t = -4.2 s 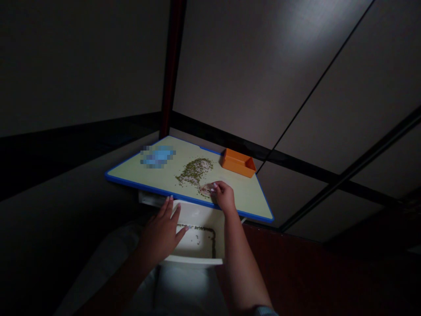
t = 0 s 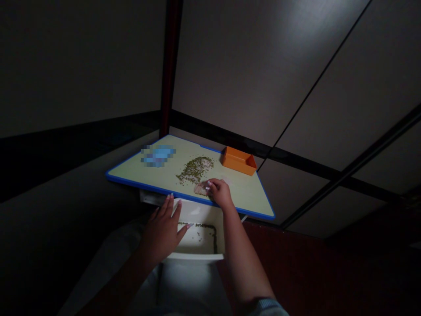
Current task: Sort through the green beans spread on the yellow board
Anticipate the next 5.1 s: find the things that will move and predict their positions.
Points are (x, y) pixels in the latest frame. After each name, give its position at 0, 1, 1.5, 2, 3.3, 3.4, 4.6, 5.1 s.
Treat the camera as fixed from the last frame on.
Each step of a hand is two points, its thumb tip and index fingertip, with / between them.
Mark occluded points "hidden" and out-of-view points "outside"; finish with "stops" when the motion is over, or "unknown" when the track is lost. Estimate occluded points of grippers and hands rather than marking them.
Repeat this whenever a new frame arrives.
translucent pink plastic scraper: (202, 189) (203, 192) (206, 193) (205, 193) (203, 190) (209, 187) (218, 188) (212, 189)
right hand: (210, 183)/(204, 183) (211, 187)/(206, 187) (211, 187)/(208, 188) (211, 187)/(208, 189) (210, 184)/(206, 185) (216, 183)/(212, 183) (226, 185)/(223, 184) (220, 185)/(216, 184)

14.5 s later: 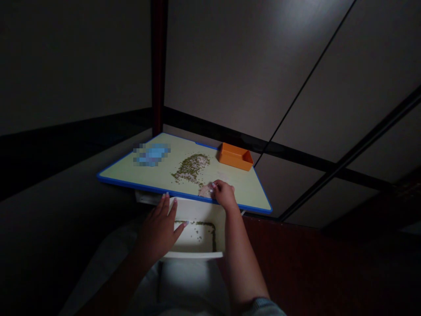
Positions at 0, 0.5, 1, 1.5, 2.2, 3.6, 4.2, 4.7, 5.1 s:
translucent pink plastic scraper: (206, 190) (206, 191) (206, 188) (211, 186) (211, 187) (214, 185) (215, 182) (209, 184) (200, 188)
right hand: (214, 185)/(211, 187) (215, 185)/(211, 187) (215, 184)/(211, 186) (219, 183)/(216, 185) (219, 183)/(217, 184) (222, 182)/(220, 182) (224, 180)/(222, 182) (217, 180)/(215, 182) (208, 183)/(206, 186)

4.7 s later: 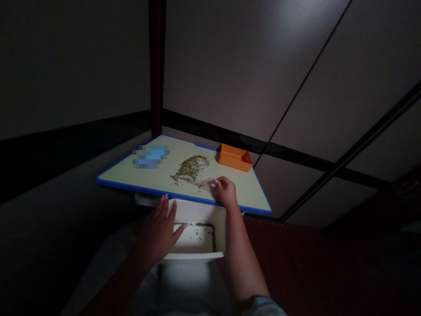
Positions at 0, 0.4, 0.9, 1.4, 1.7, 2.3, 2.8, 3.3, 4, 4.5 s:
translucent pink plastic scraper: (209, 185) (200, 189) (207, 186) stops
right hand: (216, 181)/(214, 183) (207, 184)/(206, 187) (216, 182)/(213, 183) stops

